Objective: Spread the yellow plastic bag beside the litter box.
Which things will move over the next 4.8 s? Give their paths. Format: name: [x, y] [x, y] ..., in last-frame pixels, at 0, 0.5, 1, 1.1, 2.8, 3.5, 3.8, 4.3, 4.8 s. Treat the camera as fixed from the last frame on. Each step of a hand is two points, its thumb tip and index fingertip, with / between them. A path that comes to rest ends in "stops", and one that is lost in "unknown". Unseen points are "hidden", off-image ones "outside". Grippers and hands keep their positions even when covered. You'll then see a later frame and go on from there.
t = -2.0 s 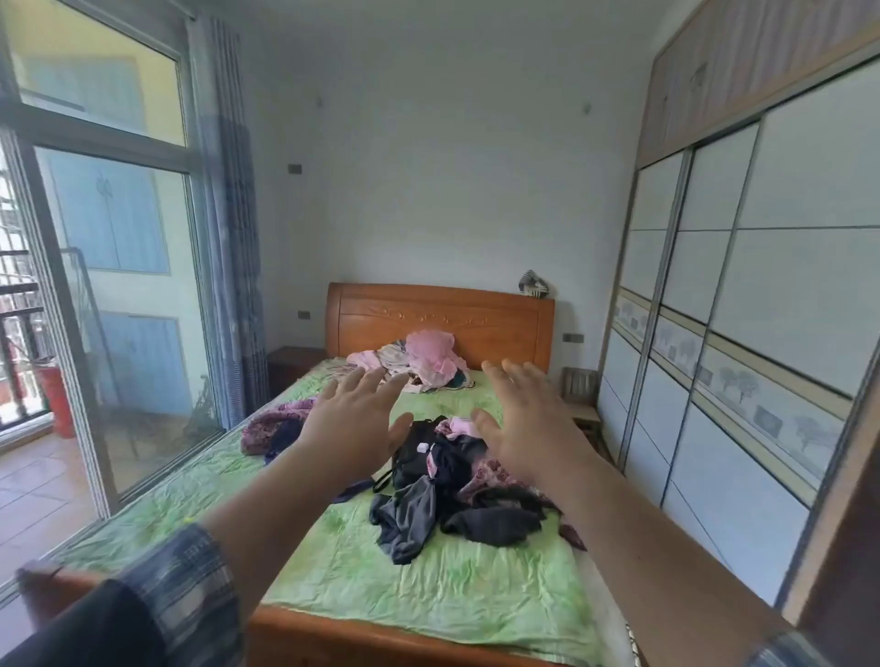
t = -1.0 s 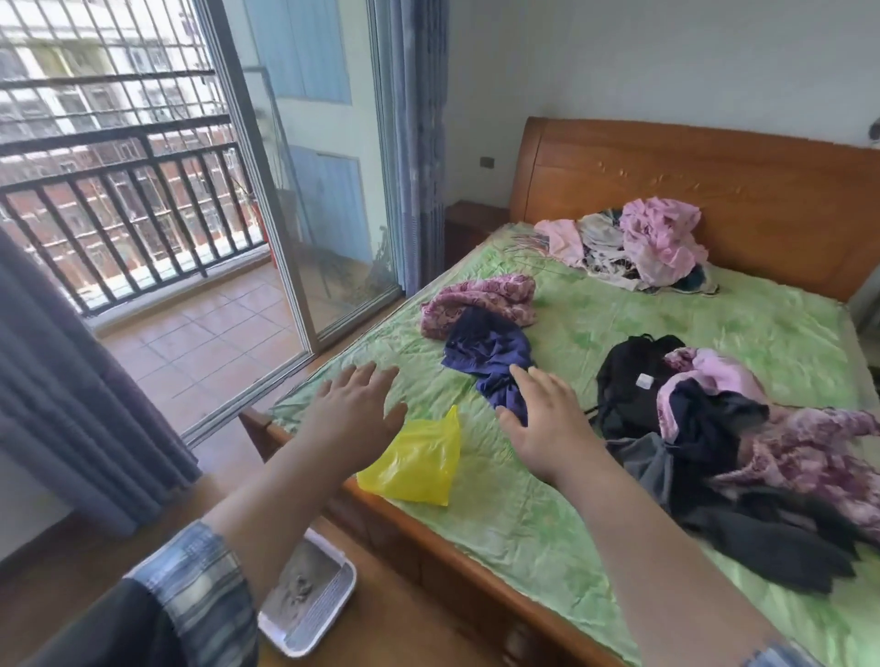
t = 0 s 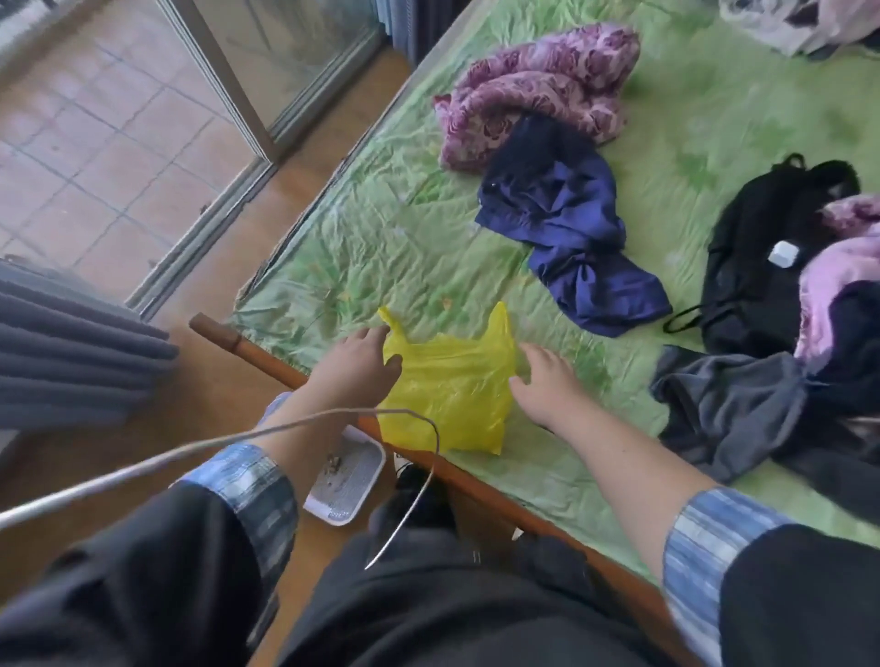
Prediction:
yellow plastic bag: [447, 389] [445, 391] [450, 368] [450, 357] outside outside outside outside outside
left hand: [399, 352]/[386, 324] [393, 361]/[378, 339] [392, 344]/[382, 324] [386, 343]/[378, 318] outside outside outside outside outside
right hand: [512, 374]/[525, 342] [493, 364]/[518, 345] [499, 346]/[500, 341] [507, 339]/[508, 331] outside outside outside outside/[7, 641] outside

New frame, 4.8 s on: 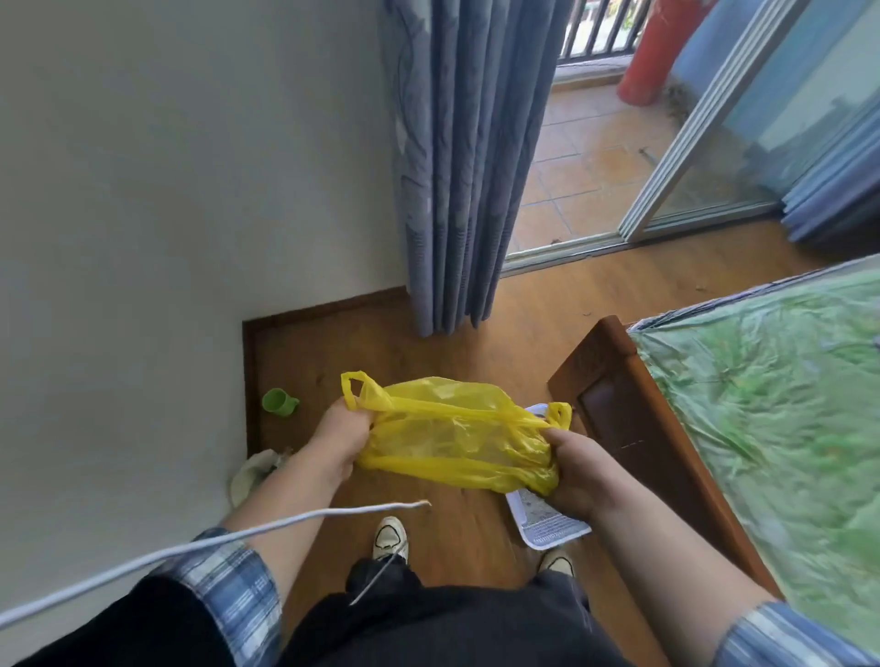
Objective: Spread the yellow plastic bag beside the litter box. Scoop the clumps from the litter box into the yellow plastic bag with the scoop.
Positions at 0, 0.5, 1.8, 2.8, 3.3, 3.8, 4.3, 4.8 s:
yellow plastic bag: [457, 435] [483, 473] [592, 587] [584, 601] [583, 612] stops
left hand: [383, 402]/[385, 407] [436, 389]/[450, 413] [584, 515]/[578, 517] [578, 576]/[584, 557] [650, 609]/[660, 578] [719, 631]/[717, 568] [443, 531]/[431, 471] [117, 530]/[115, 490]
right hand: [523, 433]/[514, 429] [549, 508]/[535, 503] [679, 643]/[659, 643] [603, 652]/outside outside/[710, 663] outside/[863, 640] [561, 564]/[571, 494] [219, 506]/[221, 444]

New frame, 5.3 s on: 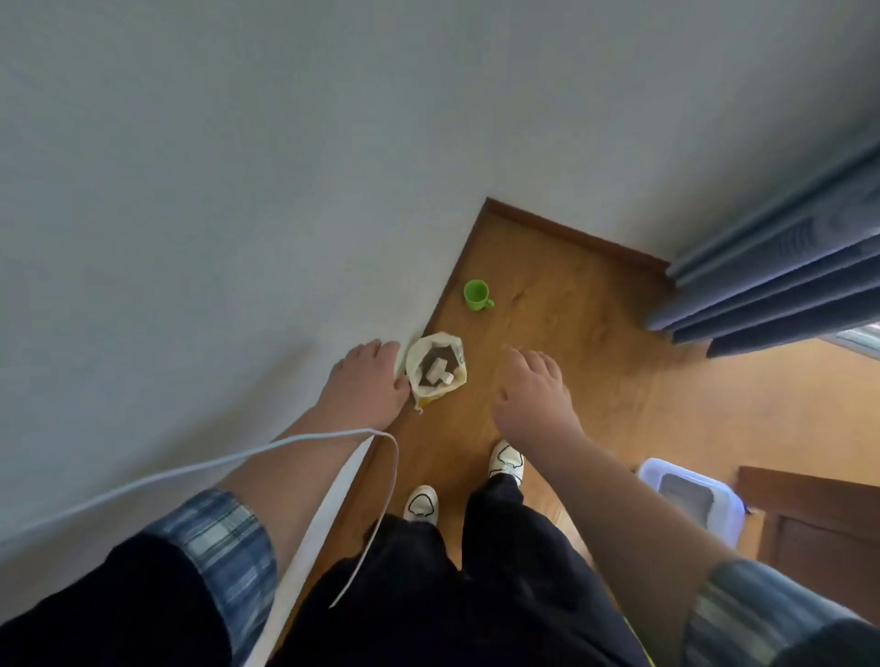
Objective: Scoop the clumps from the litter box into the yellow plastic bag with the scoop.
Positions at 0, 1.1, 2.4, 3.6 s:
white slotted litter scoop: [439, 371] [439, 371] [676, 362] outside
left hand: [403, 370]/[395, 343] [420, 384]/[420, 370] [636, 345]/[638, 280] outside
right hand: [505, 389]/[506, 345] [444, 385]/[438, 373] [742, 469]/[734, 439] outside

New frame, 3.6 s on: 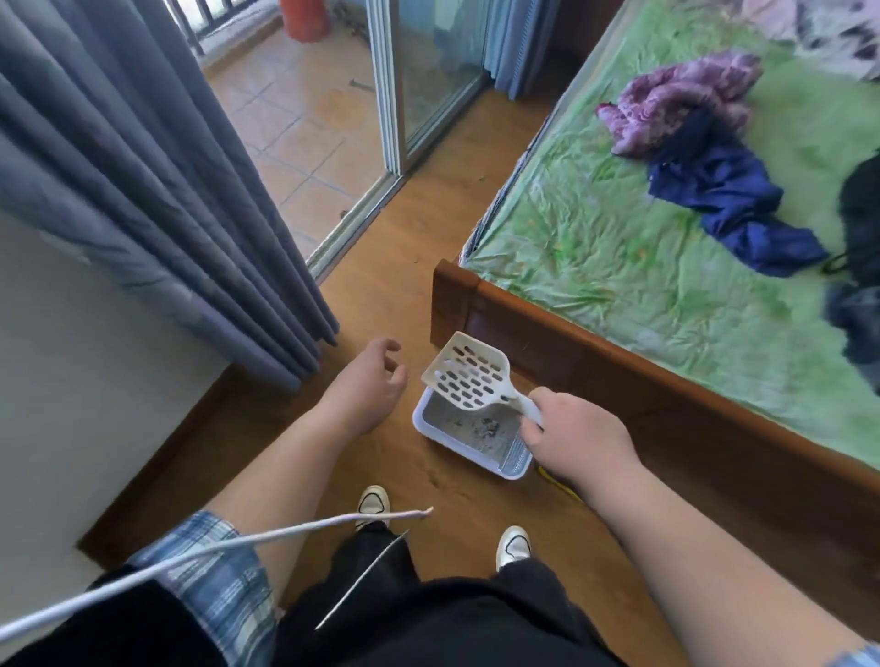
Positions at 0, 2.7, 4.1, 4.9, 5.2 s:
white slotted litter scoop: [481, 380] [449, 420] [474, 396] [477, 401] [488, 403]
left hand: [406, 365]/[398, 341] [420, 405]/[422, 396] [454, 381]/[460, 380] [450, 390]/[460, 386] [462, 389]/[467, 383]
right hand: [523, 411]/[531, 413] [455, 423]/[459, 426] [486, 411]/[490, 414] [490, 415]/[494, 419] [501, 419]/[506, 423]

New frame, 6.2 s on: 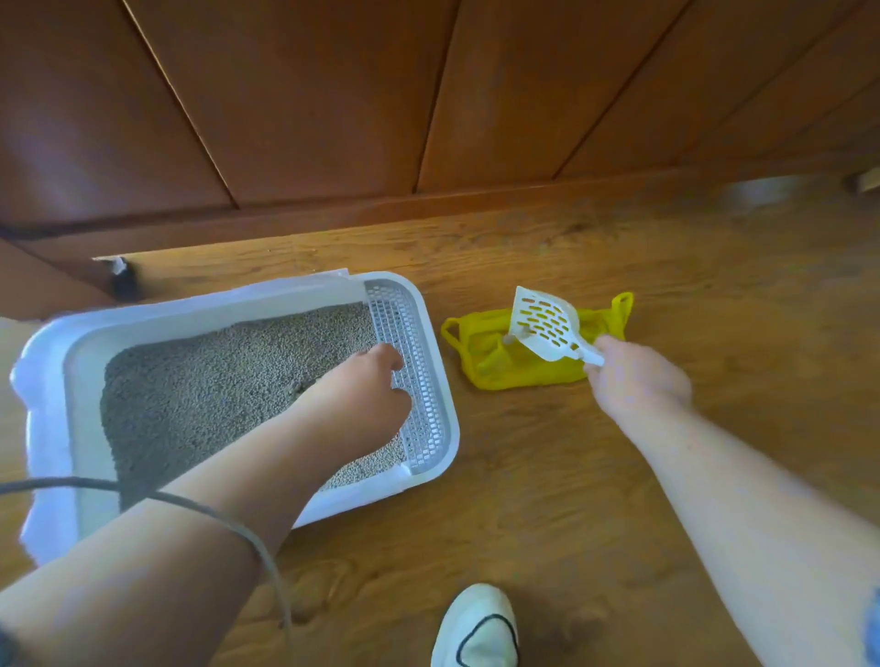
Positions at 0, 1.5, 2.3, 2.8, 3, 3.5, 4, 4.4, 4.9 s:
white slotted litter scoop: [554, 329] [337, 390] [255, 414] [257, 386] [261, 398] [282, 397] [294, 382] [344, 357] [554, 343]
gray litter clumps: [299, 407] [299, 407] [233, 426] [246, 405] [250, 415] [267, 403] [280, 385] [331, 352] [546, 336]
left hand: [395, 381]/[400, 351] [106, 455]/[93, 409] [75, 465]/[85, 416] [108, 450]/[104, 416] [128, 442]/[125, 401] [183, 427]/[177, 383] [202, 426]/[191, 388] [258, 410]/[259, 365] [430, 407]/[443, 359]
right hand: [593, 358]/[604, 366] [377, 372]/[380, 371] [279, 418]/[309, 430] [304, 409]/[327, 422] [306, 413]/[328, 425] [328, 406]/[350, 415] [336, 400]/[359, 408] [387, 386]/[403, 398] [578, 405]/[577, 400]

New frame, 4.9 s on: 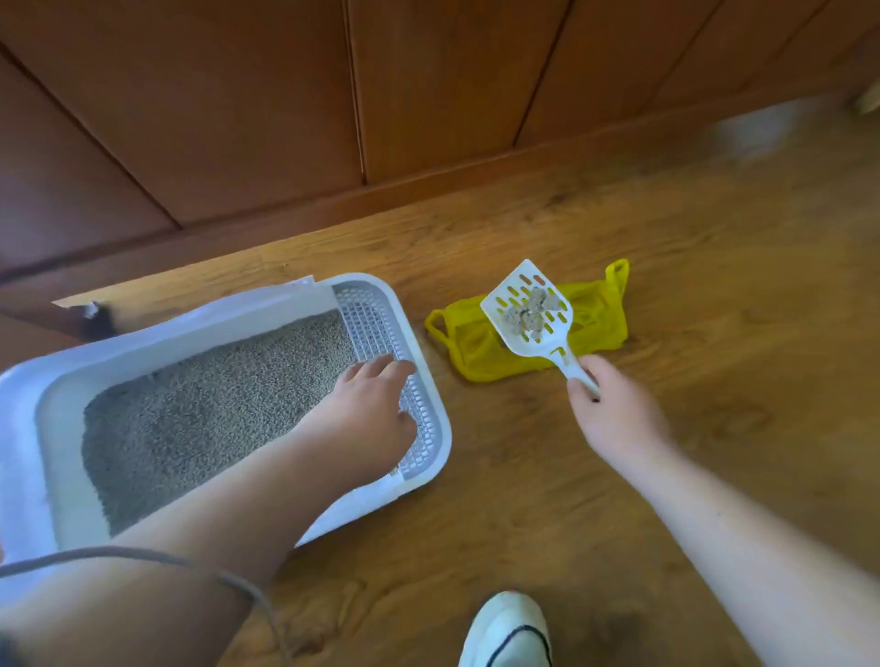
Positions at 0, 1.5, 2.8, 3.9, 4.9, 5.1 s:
white slotted litter scoop: [536, 319] [338, 415] [183, 493] [351, 354] [559, 327] [554, 318]
gray litter clumps: [529, 314] hidden [515, 338] stops
left hand: [405, 403]/[415, 352] [158, 461]/[168, 428] [37, 507]/[54, 456] [270, 427]/[264, 393] [386, 401]/[383, 363] [367, 401]/[369, 361]
right hand: [571, 381]/[571, 376] [353, 397]/[366, 396] [220, 489]/[254, 493] [400, 384]/[426, 410] [614, 372]/[604, 358] [605, 364]/[599, 348]

